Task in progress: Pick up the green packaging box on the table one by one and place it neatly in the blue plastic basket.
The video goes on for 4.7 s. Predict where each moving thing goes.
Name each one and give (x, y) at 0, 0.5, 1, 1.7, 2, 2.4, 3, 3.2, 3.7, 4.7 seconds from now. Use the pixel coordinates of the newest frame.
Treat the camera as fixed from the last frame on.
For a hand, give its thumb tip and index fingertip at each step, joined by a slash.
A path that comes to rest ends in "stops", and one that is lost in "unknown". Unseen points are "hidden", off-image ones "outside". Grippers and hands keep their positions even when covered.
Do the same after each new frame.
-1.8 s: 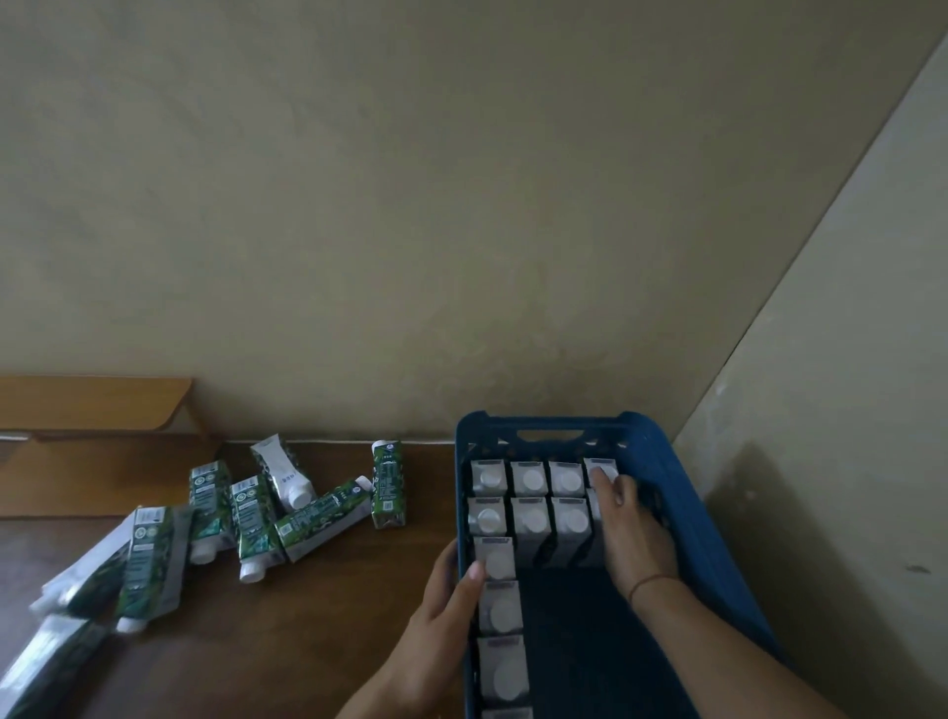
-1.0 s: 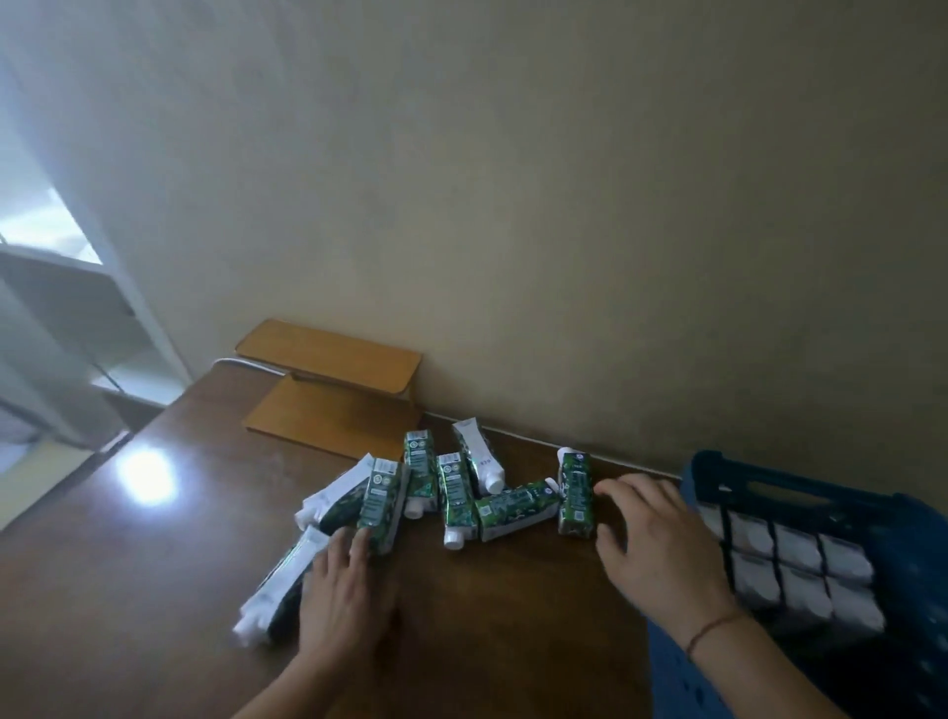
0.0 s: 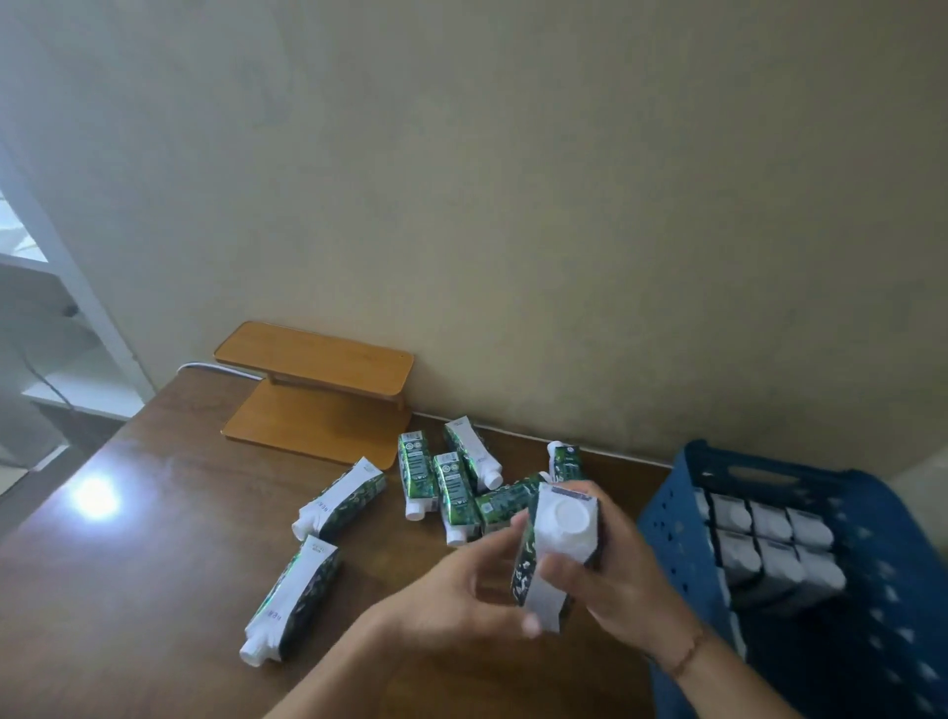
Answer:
green carton with white cap: (555, 551) (859, 565) (751, 600) stops
green carton with white cap: (292, 599) (292, 599) (292, 599) (306, 582) (384, 572) (624, 555) (876, 628) (850, 629) (821, 610) (799, 609)
green carton with white cap: (507, 501) (507, 501) (507, 501) (507, 501) (507, 501) (507, 501) (507, 501) (507, 501) (507, 501) (529, 495)
left hand: (545, 615)/(549, 532) (775, 622)/(727, 538) (738, 632)/(720, 578) (313, 629)/(273, 593) (398, 596)/(367, 573) (541, 545)/(549, 533) (772, 616)/(702, 538) (758, 601)/(708, 528) (764, 610)/(726, 542) (533, 510)/(514, 464)
right hand: (532, 569)/(534, 502) (880, 569)/(919, 528) (775, 633)/(756, 581) (717, 563)/(683, 536) (558, 592)/(524, 536) (587, 604)/(615, 511) (859, 588)/(890, 575) (846, 615)/(856, 595) (798, 615)/(833, 597) (585, 524)/(571, 475)

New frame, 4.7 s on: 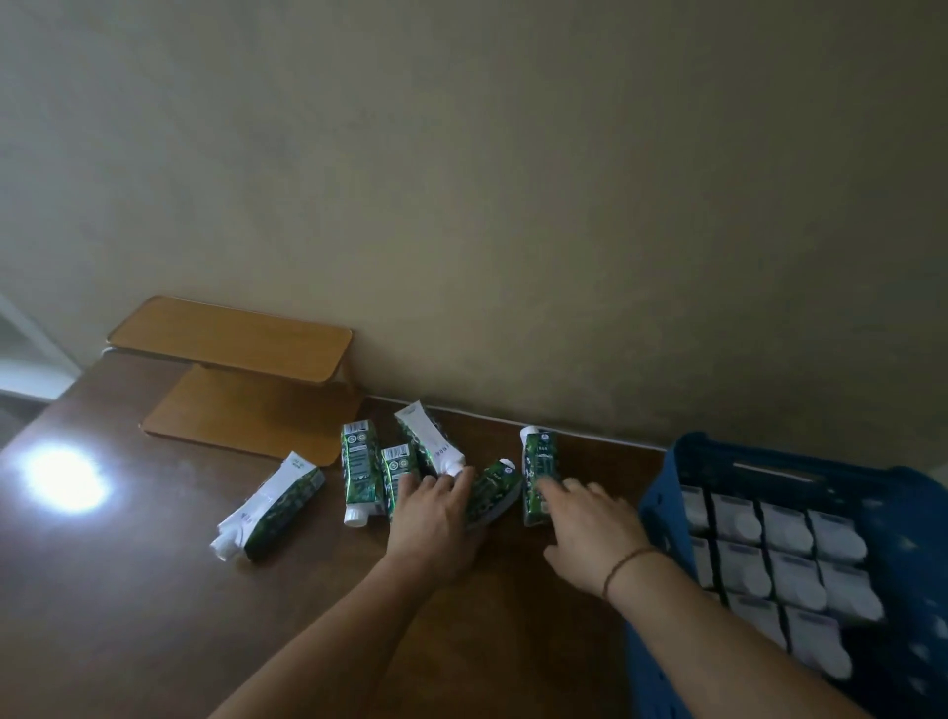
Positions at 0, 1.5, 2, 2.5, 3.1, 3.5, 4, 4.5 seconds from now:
green carton with white cap: (490, 494) (881, 656) hidden hidden (879, 656) stops
green carton with white cap: (539, 473) (539, 473) (540, 485) (545, 487) (917, 567) outside (755, 681) hidden
left hand: (490, 516)/(470, 459) (682, 652)/(658, 593) outside/(494, 656) (503, 691)/(482, 615) (525, 658)/(494, 603) (701, 704)/(661, 617) outside/(677, 641) (413, 648)/(407, 600)
right hand: (548, 537)/(534, 475) (877, 661)/(880, 598) (525, 459)/(538, 425) (514, 472)/(538, 437) (931, 621)/outside outside outside/(748, 642) (502, 536)/(518, 500)

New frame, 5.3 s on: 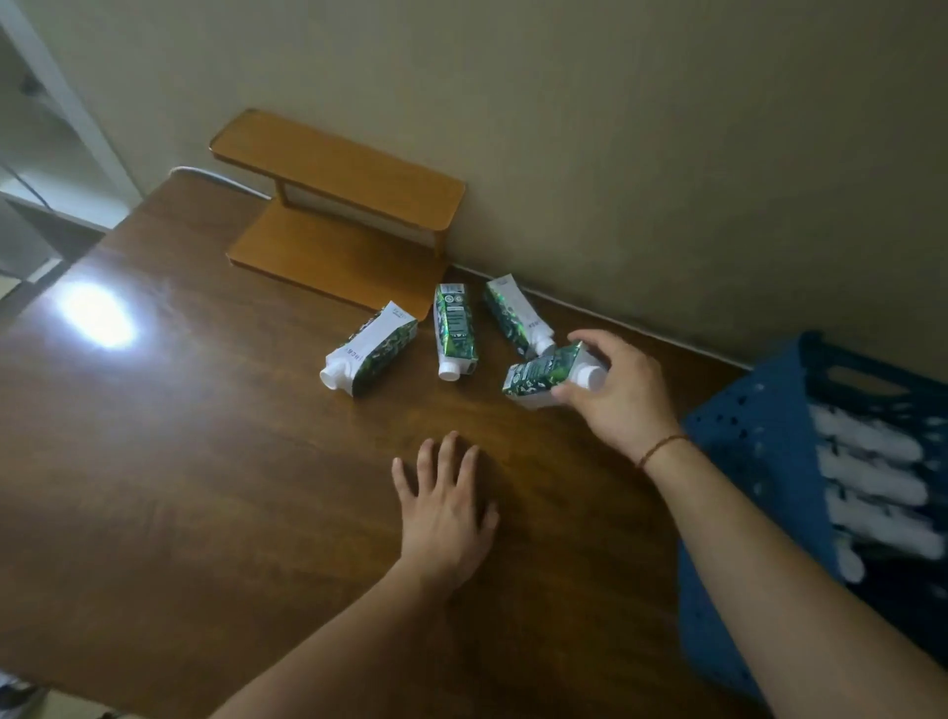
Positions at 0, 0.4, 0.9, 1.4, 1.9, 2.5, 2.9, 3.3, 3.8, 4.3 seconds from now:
green carton with white cap: (552, 375) outside outside (873, 571) (876, 571) stops
green carton with white cap: (453, 329) (453, 329) (453, 329) (453, 329) (453, 329) (550, 404) outside outside (922, 592) outside
left hand: (499, 496)/(477, 439) (649, 580)/(631, 505) (660, 590)/(636, 524) (624, 565)/(594, 513) (508, 385)/(442, 348) (557, 365)/(552, 353) (760, 408)/(688, 397) (788, 483)/(758, 476) (803, 492)/(781, 485) (578, 446)/(563, 438)
right hand: (555, 389)/(567, 332) outside outside (892, 606)/(886, 549) (806, 446)/(804, 407) (574, 459)/(593, 325) (907, 509)/outside outside (944, 617)/(934, 561) (780, 431)/(783, 404)

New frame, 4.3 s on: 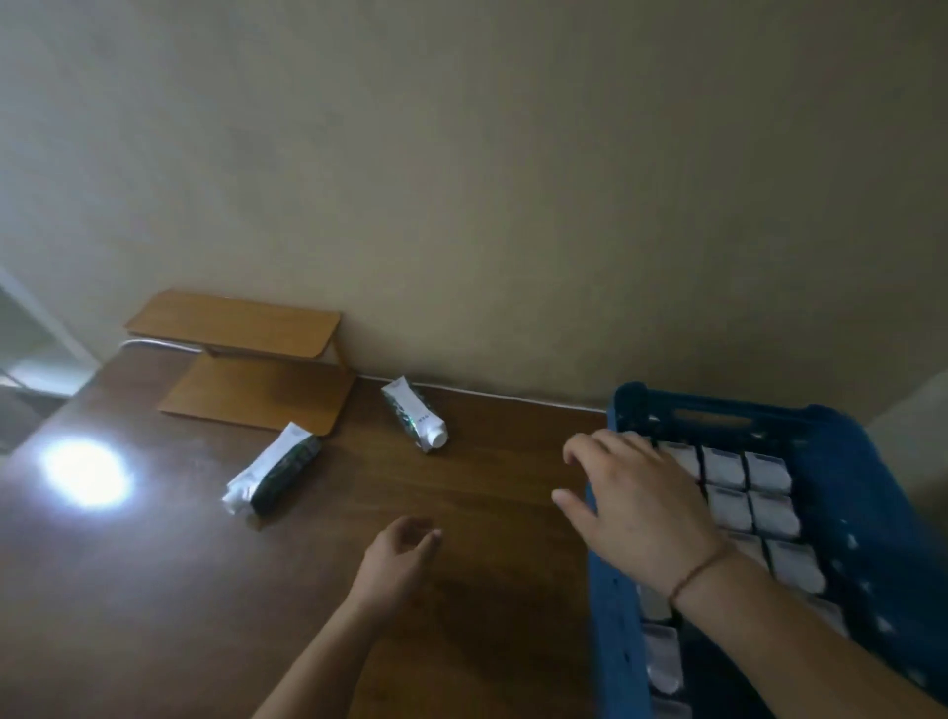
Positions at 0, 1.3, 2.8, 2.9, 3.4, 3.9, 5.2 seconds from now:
green carton with white cap: (413, 414) (533, 509) hidden hidden (708, 658) stops
green carton with white cap: (273, 470) (273, 470) (273, 470) (271, 468) (358, 550) (855, 665) (775, 672)
left hand: (439, 530)/(435, 524) (533, 562)/(525, 501) (253, 507)/(192, 475) (264, 505)/(217, 469) (359, 551)/(352, 536) (641, 609)/(619, 537) (655, 580)/(633, 514)
right hand: (543, 486)/(553, 460) (534, 522)/(531, 429) (421, 509)/(421, 480) (388, 522)/(387, 494) (341, 588)/(326, 474) (818, 616)/(921, 575) outside/(650, 695)

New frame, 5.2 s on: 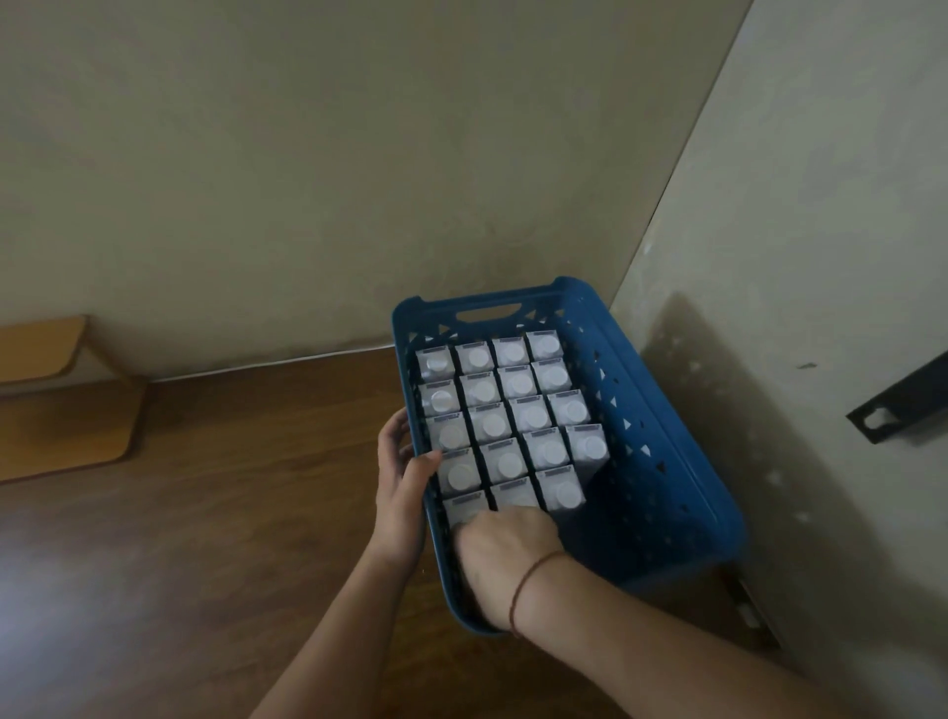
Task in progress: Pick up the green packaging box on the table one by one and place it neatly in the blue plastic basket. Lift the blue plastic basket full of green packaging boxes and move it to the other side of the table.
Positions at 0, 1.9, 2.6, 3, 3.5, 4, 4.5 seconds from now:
blue plastic basket: (555, 452) (550, 466) (532, 462) (514, 405) (512, 340) (514, 346) (519, 348)
green carton with white cap: (481, 556) (541, 284) stops
left hand: (442, 453)/(424, 409) (507, 295)/(485, 319) (492, 298)/(486, 313) (398, 307)/(390, 339) (366, 291)/(381, 327) (399, 316)/(397, 308) (394, 309)/(398, 291)
right hand: (486, 569)/(470, 545) (622, 534)/(605, 539) (643, 514)/(668, 555) (669, 359)/(690, 383) (620, 237)/(611, 270) (619, 286)/(628, 290) (616, 287)/(632, 286)

